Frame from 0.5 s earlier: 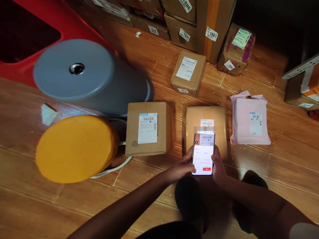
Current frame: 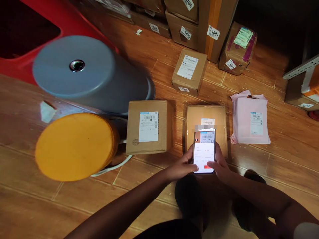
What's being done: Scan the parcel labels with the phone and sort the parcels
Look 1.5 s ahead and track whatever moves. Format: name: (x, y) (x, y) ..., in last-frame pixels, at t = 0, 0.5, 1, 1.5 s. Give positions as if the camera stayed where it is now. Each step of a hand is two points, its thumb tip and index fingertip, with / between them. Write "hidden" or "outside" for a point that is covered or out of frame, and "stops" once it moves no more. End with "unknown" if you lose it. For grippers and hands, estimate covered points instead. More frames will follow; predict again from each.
left hand: (198, 171)/(204, 143) (197, 171)/(206, 144) (194, 172)/(205, 143) (183, 149)/(190, 142)
right hand: (206, 160)/(205, 144) (207, 161)/(206, 145) (206, 170)/(204, 144) (209, 161)/(202, 142)

